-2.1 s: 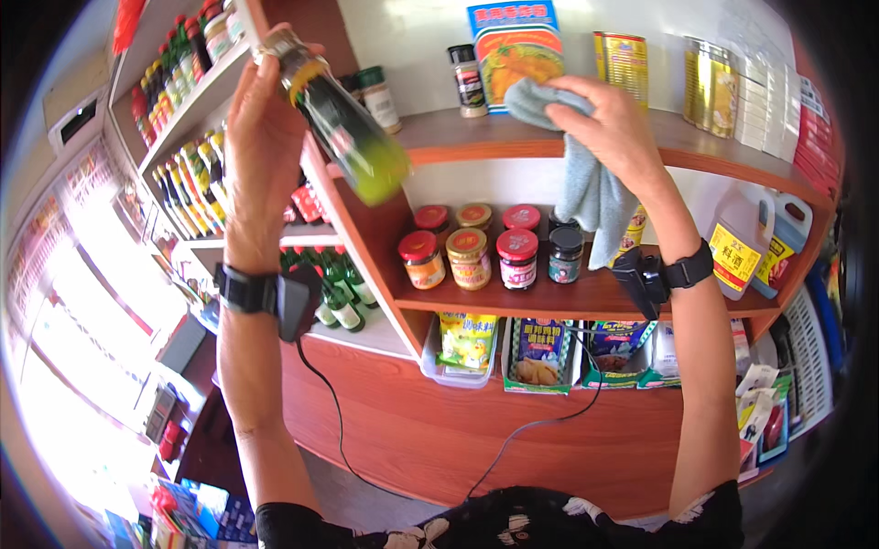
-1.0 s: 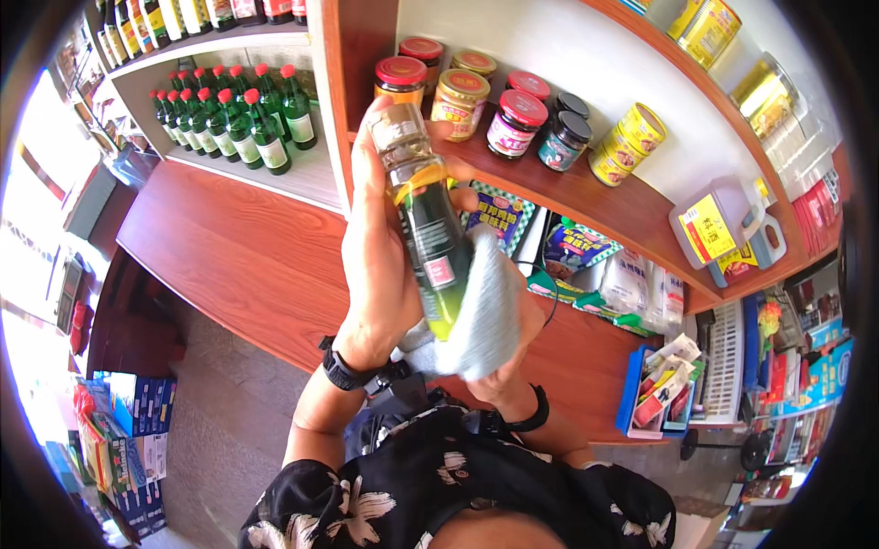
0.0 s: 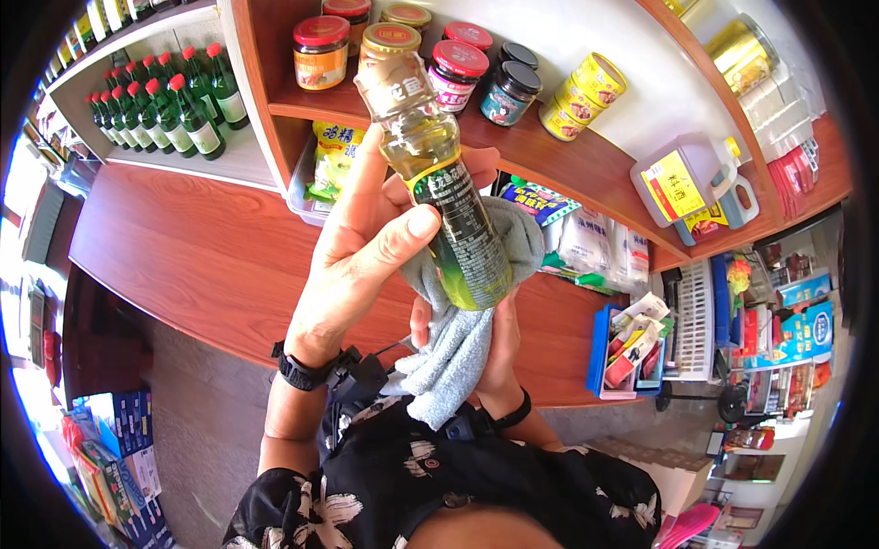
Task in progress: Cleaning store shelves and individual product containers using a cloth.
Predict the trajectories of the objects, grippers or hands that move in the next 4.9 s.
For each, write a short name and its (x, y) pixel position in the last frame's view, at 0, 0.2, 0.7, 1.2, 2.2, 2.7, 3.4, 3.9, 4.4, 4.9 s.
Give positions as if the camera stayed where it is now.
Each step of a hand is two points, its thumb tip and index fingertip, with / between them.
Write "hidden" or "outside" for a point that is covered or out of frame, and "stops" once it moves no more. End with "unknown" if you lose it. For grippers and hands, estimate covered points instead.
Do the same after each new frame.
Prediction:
light blue cloth: (457, 336) (464, 336) (454, 344) (503, 312) (490, 322) (486, 319) (455, 334) (450, 319) (458, 306) (442, 243)
green-labeled oil bottle: (439, 192) (446, 186) (435, 189) (395, 224) (377, 238) (377, 234) (392, 200) (407, 190) (414, 201) (417, 204)
left hand: (440, 211)/(414, 113) (460, 268)/(402, 103) (442, 290)/(393, 102) (374, 314)/(427, 182) (354, 327)/(361, 128) (346, 322)/(409, 170) (375, 328)/(358, 106) (477, 257)/(399, 131) (365, 173)/(447, 167) (398, 206)/(408, 171)
right hand: (523, 277)/(434, 257) (530, 274)/(430, 266) (494, 285)/(449, 247) (486, 323)/(470, 256) (437, 375)/(483, 285) (434, 371)/(481, 284) (448, 318)/(464, 257) (461, 287)/(461, 243) (447, 296)/(462, 255) (437, 261)/(456, 203)

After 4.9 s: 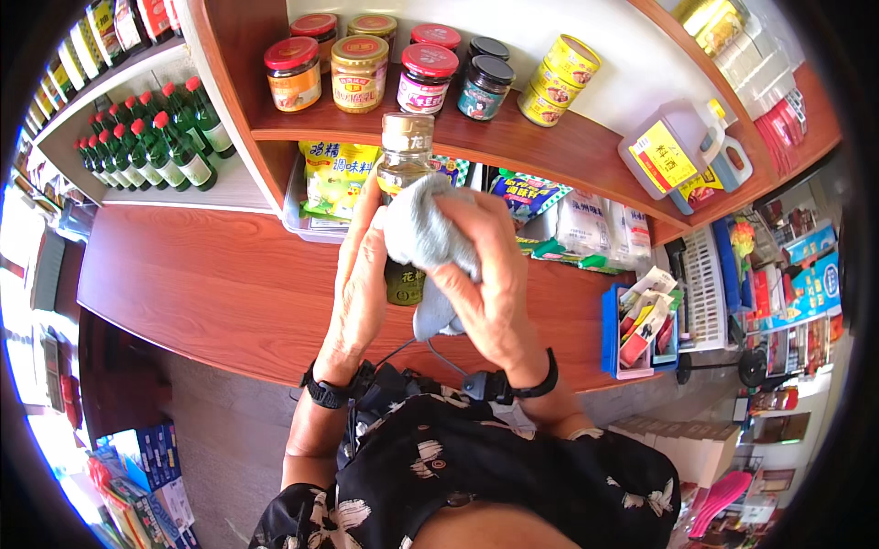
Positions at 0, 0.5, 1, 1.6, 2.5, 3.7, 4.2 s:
light blue cloth: (430, 240) (466, 187) (455, 219) (405, 298) (459, 315) (458, 305) (454, 306)
green-labeled oil bottle: (404, 206) (417, 256) (401, 247) (320, 160) hidden outside outside
left hand: (384, 210)/(392, 175) (391, 209)/(448, 225) (429, 271)/(408, 202) (337, 151)/(319, 103) unknown
right hand: (429, 258)/(438, 200) (450, 152)/(437, 122) (476, 124)/(421, 127) (398, 249)/(380, 223) (461, 307)/(438, 280) (454, 289)/(446, 269) (450, 295)/(442, 272)

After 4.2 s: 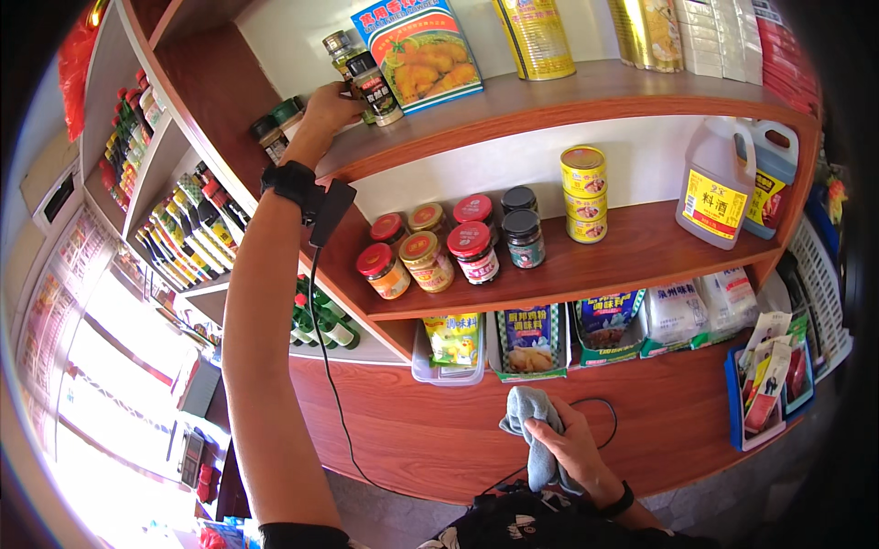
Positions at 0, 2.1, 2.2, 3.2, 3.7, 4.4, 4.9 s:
light blue cloth: (536, 428) (382, 449) (380, 450) (335, 420) (372, 423) (372, 408) (548, 203)
green-capped spice jar with tan powder: (290, 118) (370, 462) (370, 463) (322, 385) (335, 375) (335, 373) (322, 375)
left hand: (366, 98)/(356, 86) (399, 456)/(375, 434) (399, 460)/(375, 435) (297, 382)/(318, 355) (305, 383)/(325, 349) (304, 380)/(321, 342) unknown
right hand: (529, 420)/(525, 401) (375, 455)/(365, 428) (370, 453)/(362, 429) (350, 443)/(325, 412) (359, 404)/(374, 368) (365, 409)/(369, 368) (473, 118)/(511, 67)

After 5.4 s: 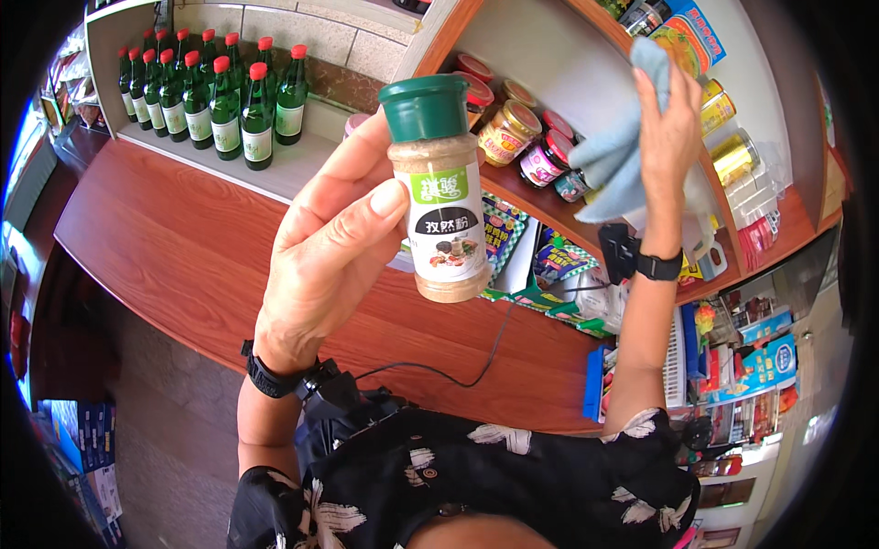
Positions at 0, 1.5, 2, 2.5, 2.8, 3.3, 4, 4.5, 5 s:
light blue cloth: (625, 144) (676, 168) (669, 172) (665, 171) (663, 168) (664, 171) (563, 81) (508, 28) outside
green-capped spice jar with tan powder: (438, 189) outside outside outside outside outside stops
black-capped spice jar: outside outside outside outside outside outside outside (238, 279) (298, 265)
left hand: (384, 172)/(398, 105) outside outside (605, 4)/outside (609, 8)/outside outside unknown
right hand: (640, 67)/(666, 55) (695, 127)/(704, 134) (692, 128)/(702, 138) (691, 128)/(703, 138) (691, 128)/(702, 138) (694, 129)/(703, 138) (593, 5)/(599, 18) outside outside

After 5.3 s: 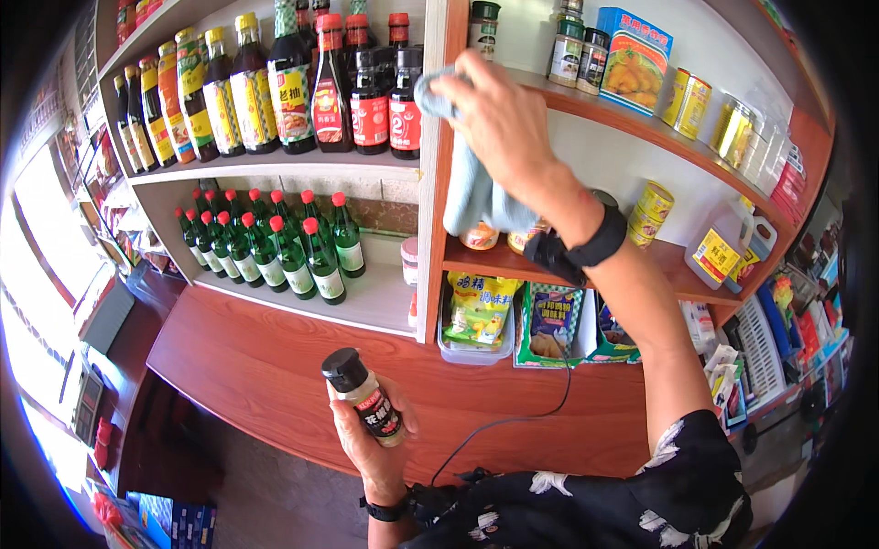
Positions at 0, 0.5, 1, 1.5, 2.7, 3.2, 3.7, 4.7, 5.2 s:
light blue cloth: (470, 165) (452, 305) (398, 392) (469, 400) (459, 395) (503, 379) (524, 385) (516, 388) (519, 392)
black-capped spice jar: (365, 398) (369, 399) (377, 335) (441, 401) (423, 317) (608, 50) (555, 45) stops
left hand: (323, 398)/(361, 360) (322, 395)/(362, 349) (375, 387)/(386, 356) (472, 412)/(434, 359) (393, 309)/(442, 304) (513, 24)/(504, 17) (533, 25)/(518, 31) outside (482, 23)/outside
right hand: (455, 109)/(450, 89) (440, 266)/(437, 255) (416, 417)/(384, 389) (452, 366)/(434, 335) (464, 423)/(450, 396) (496, 403)/(494, 365) (517, 406)/(521, 369) (511, 410)/(514, 374) (515, 412)/(516, 377)

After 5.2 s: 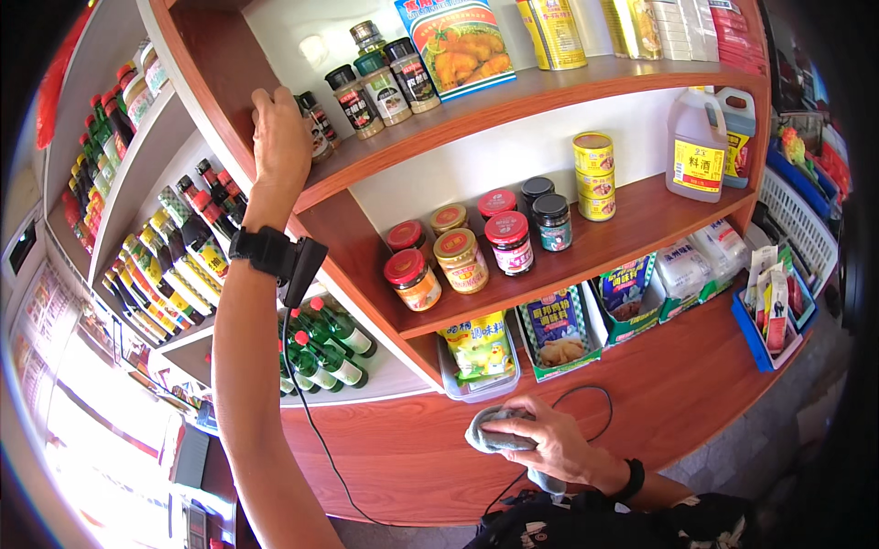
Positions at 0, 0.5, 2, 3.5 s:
light blue cloth: (503, 434) (508, 403) (487, 445) (547, 385)
green-capped spice jar with dark powder: (313, 137) (292, 202) (401, 425) (279, 133)
left hand: (302, 119)/(288, 96) (280, 210)/(214, 184) (342, 407)/(367, 349) (256, 91)/(270, 89)
right hand: (508, 450)/(489, 424) (508, 423)/(492, 389) (490, 432)/(477, 398) (541, 349)/(534, 310)

